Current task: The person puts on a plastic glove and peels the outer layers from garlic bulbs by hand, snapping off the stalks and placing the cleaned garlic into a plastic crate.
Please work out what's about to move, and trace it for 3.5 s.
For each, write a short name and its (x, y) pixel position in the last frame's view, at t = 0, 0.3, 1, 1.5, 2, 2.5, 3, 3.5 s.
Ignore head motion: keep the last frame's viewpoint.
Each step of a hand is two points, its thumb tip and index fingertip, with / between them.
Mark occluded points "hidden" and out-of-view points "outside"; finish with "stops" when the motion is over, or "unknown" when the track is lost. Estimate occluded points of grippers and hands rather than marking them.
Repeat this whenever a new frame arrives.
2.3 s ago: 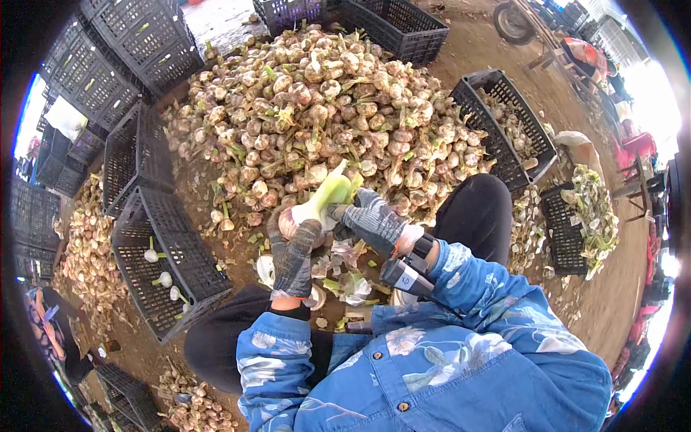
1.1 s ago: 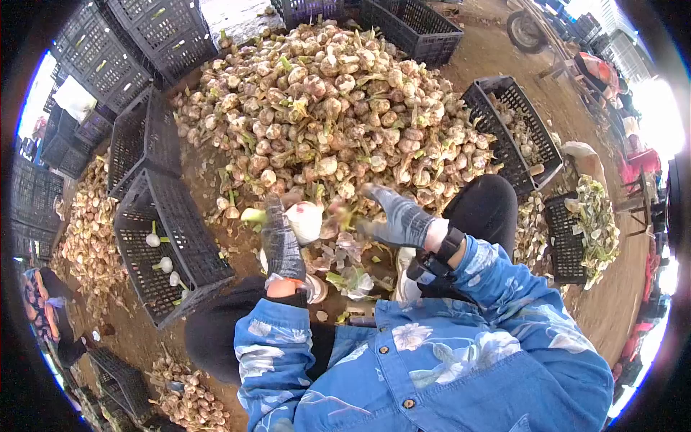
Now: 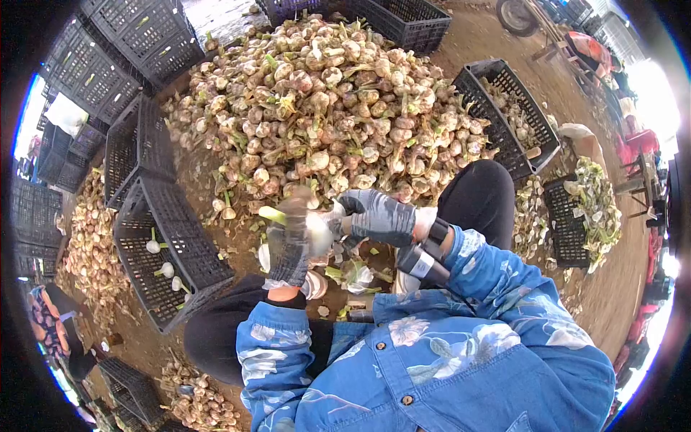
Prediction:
large white garlic bulb with green stalk: (314, 230) (312, 224) (301, 216) (312, 216) (310, 220) (325, 221) (328, 218) (289, 225)
left hand: (292, 204)/(305, 198) (287, 204)/(297, 204) (275, 200)/(288, 194) (282, 197)/(295, 192) (287, 205)/(303, 202) (308, 207)/(309, 205) (299, 204)/(311, 203) (261, 206)/(279, 198)
right hand: (336, 229)/(337, 224) (357, 182)/(359, 181) (368, 165)/(363, 166) (317, 219)/(327, 202) (343, 217)/(332, 208) (353, 208)/(359, 204) (344, 211)/(348, 208) (359, 239)/(352, 215)

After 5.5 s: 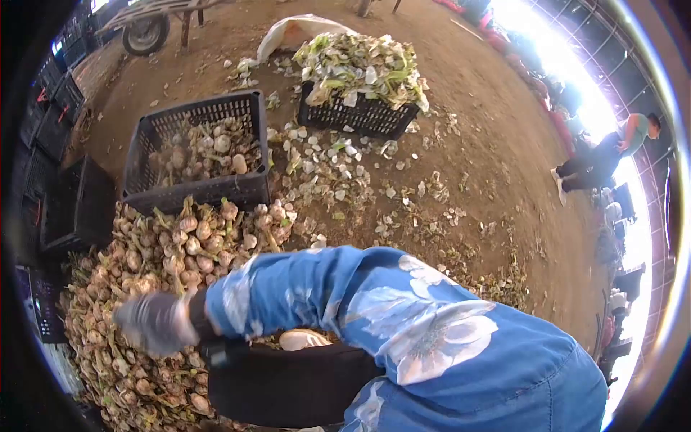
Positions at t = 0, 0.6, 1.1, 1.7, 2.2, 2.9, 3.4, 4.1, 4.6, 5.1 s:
left hand: (206, 338)/(205, 327) (175, 367)/(168, 346) outside outside outside outside outside outside outside outside
right hand: (146, 349)/(143, 347) outside outside outside outside outside outside outside outside outside

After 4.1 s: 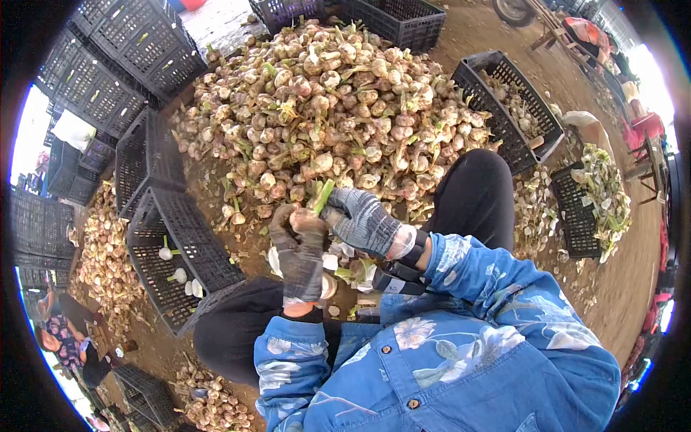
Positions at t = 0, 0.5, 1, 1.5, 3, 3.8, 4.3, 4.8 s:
small purple garlic bulb with green stalk: (306, 221) (304, 224) (300, 228) (313, 237) (279, 243) (279, 241) (315, 249) (313, 248)
left hand: (301, 218)/(301, 209) (299, 219)/(300, 212) (293, 220)/(301, 220) (298, 230)/(311, 229) (281, 235)/(267, 226) (248, 229)/(255, 217) (295, 230)/(298, 218) (288, 227)/(298, 228)
right hand: (329, 213)/(322, 206) (331, 195)/(327, 196) (313, 214)/(311, 197) (322, 209)/(317, 216) (329, 203)/(320, 206) (343, 233)/(338, 218) (318, 244)/(323, 255) (329, 248)/(325, 247)

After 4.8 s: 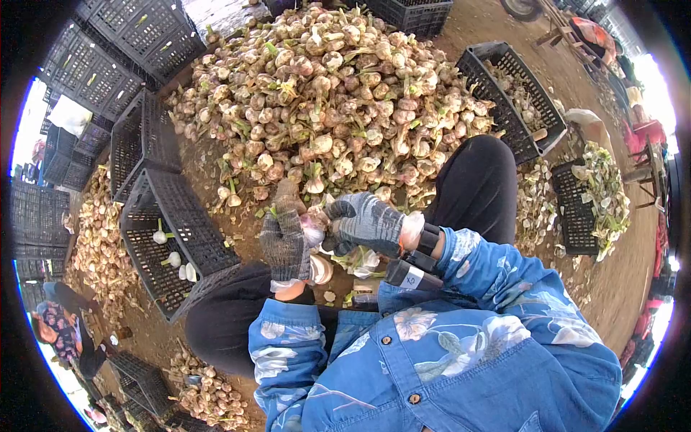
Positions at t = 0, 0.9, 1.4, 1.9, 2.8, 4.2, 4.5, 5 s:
small purple garlic bulb with green stalk: (311, 229) (311, 220) (310, 234) (309, 230) (287, 230) (194, 286) stops
left hand: (286, 206)/(296, 208) (288, 201)/(298, 200) (294, 212)/(292, 191) (284, 207)/(284, 203) (248, 210)/(271, 199) (202, 171)/(221, 162) (281, 168)/(297, 162) (287, 165)/(270, 157)
right hand: (329, 229)/(324, 228) (332, 203)/(343, 197) (319, 221)/(319, 231) (327, 230)/(327, 236) (342, 219)/(350, 217) (330, 172)/(330, 169) (316, 107)/(330, 104) (315, 122)/(312, 118)

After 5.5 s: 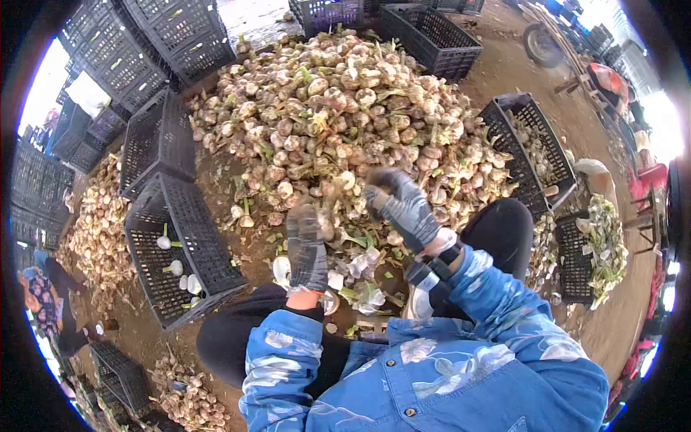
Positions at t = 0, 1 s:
right hand: (368, 195)/(369, 176) (345, 230)/(346, 230)

